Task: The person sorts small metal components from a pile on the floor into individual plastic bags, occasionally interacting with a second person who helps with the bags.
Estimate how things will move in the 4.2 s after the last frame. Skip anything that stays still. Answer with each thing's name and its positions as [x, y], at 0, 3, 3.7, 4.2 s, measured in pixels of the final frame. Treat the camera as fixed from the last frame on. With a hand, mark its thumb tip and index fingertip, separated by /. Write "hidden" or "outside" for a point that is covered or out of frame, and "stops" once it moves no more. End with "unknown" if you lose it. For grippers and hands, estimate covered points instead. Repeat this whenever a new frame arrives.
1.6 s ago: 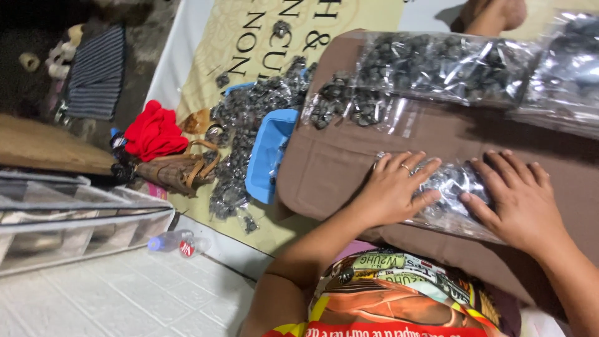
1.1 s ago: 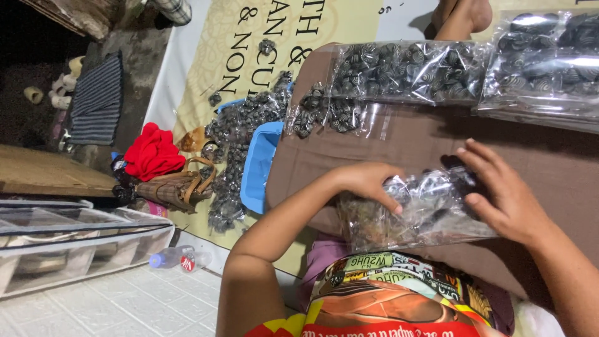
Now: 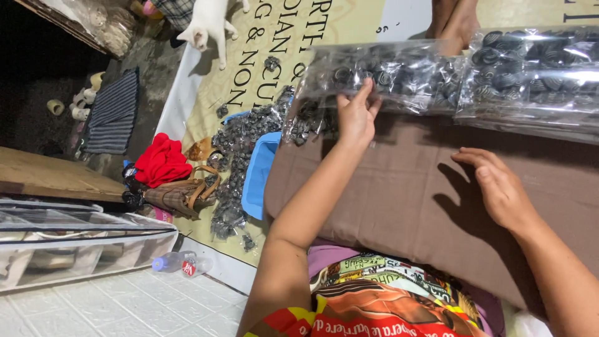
large clear bag filled with packets: [384, 77] [396, 93] stops
left hand: [369, 82]/[353, 86] [403, 109]/[387, 74] [423, 122]/[408, 88] [458, 241]/[474, 164]
right hand: [481, 168]/[455, 159] outside outside unknown

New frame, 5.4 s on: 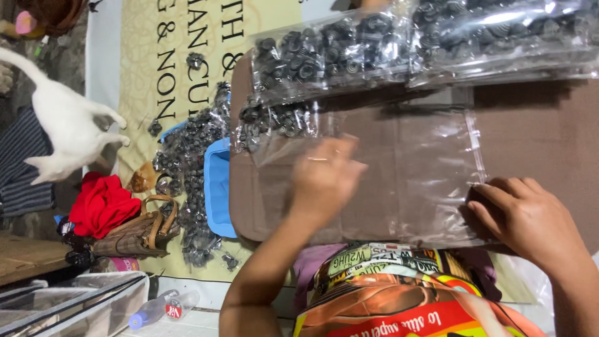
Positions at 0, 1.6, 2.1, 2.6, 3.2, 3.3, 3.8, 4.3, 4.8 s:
large clear plastic bag: [374, 173] [432, 196] stops
small packet of dark ridged pieces: hidden [244, 153] [342, 163] [403, 167] [402, 171] [402, 170] [408, 171] [411, 168] [409, 163]
left hand: [358, 163]/[349, 139] [231, 158]/[231, 156] [329, 156]/[342, 157] [394, 169]/[393, 135] [401, 169]/[402, 155] [398, 162]/[403, 153] [400, 164]/[405, 151] [394, 162]/[405, 151] [396, 164]/[397, 147]

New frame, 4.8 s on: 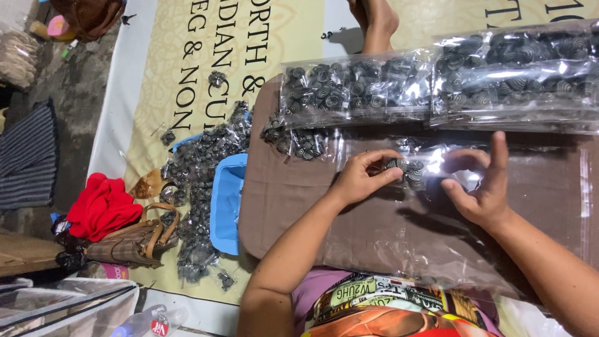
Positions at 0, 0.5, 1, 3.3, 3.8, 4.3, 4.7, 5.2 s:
large clear plastic bag: [440, 215] [440, 215] [440, 215] [421, 197] [424, 199] [438, 206] [431, 197] [434, 202]
small packet of dark ridged pieces: [412, 172] [404, 185] [404, 184] hidden hidden [505, 203] [498, 195] [495, 204]
left hand: [399, 173]/[402, 158] [402, 184]/[407, 171] [399, 185]/[403, 169] [478, 181]/[469, 183] [485, 174]/[477, 171] [504, 210]/[495, 185] [429, 242]/[427, 187] [429, 244]/[428, 187]
right hand: [446, 180]/[501, 136] [418, 189]/[417, 171] [415, 184]/[414, 164] unknown

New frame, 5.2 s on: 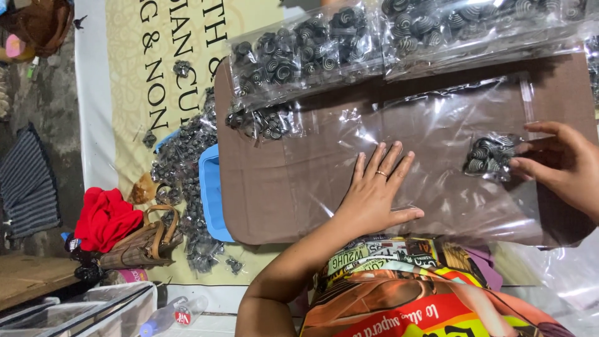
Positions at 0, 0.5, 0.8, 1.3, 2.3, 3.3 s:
large clear plastic bag: [421, 168] [426, 166] [417, 171] [421, 171] [405, 160] [407, 176]
small packet of dark ridged pieces: [490, 156] [466, 145] [427, 143] [426, 147] [372, 138] [345, 137]
left hand: [421, 214]/[412, 154] [392, 213]/[371, 153] [390, 217]/[367, 155] [337, 202]/[299, 155] [325, 202]/[284, 163] [344, 228]/[307, 179]
right hand: [516, 167]/[526, 132] [493, 171]/[488, 147] [457, 169]/[436, 147] [471, 187]/[437, 147] [391, 162]/[373, 134] [373, 179]/[351, 151]

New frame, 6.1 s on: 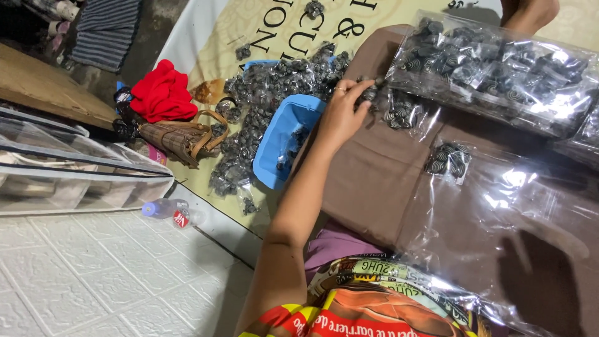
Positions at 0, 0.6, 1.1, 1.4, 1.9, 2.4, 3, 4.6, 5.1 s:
large clear plastic bag: [510, 239] [510, 239] [510, 239] [510, 239] [510, 239] [510, 239] [510, 239] [550, 253] [584, 261]
small packet of dark ridged pieces: [369, 94] [483, 163] [475, 175] [472, 183] [490, 183] [493, 172] [487, 167] outside outside
left hand: [365, 104]/[369, 82] [470, 154]/[492, 145] [478, 158]/[482, 153] [480, 167]/[486, 160] [481, 176]/[499, 157] [483, 179]/[498, 149] [480, 168]/[480, 121] outside outside
right hand: [540, 229]/[547, 234] [510, 180]/[515, 155] [503, 173]/[506, 164] [496, 184]/[497, 164] [506, 183]/[502, 181] [496, 186]/[505, 159] [498, 200]/[504, 178] outside outside

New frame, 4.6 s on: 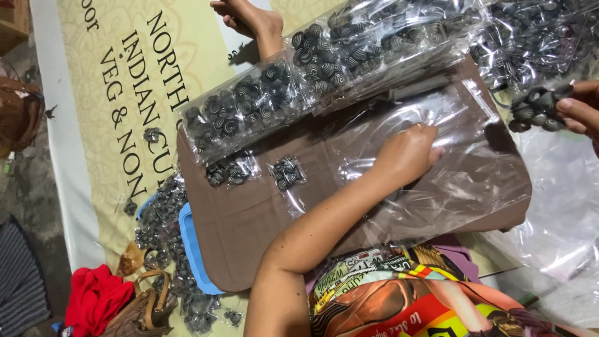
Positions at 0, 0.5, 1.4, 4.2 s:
large clear plastic bag: [398, 168] [402, 166] [388, 188] [319, 191]
small packet of dark ridged pieces: [538, 109] [538, 100] [414, 158] [259, 205]
small packet of dark ridged pieces: [217, 175] [217, 175] [217, 175] [220, 193]
left hand: [442, 152]/[430, 146] [439, 151]/[431, 150] [412, 188]/[409, 164] [211, 206]/[197, 199]
right hand: [559, 103]/[565, 89] [557, 93]/[552, 80] [407, 169]/[388, 151] [346, 176]/[332, 168]

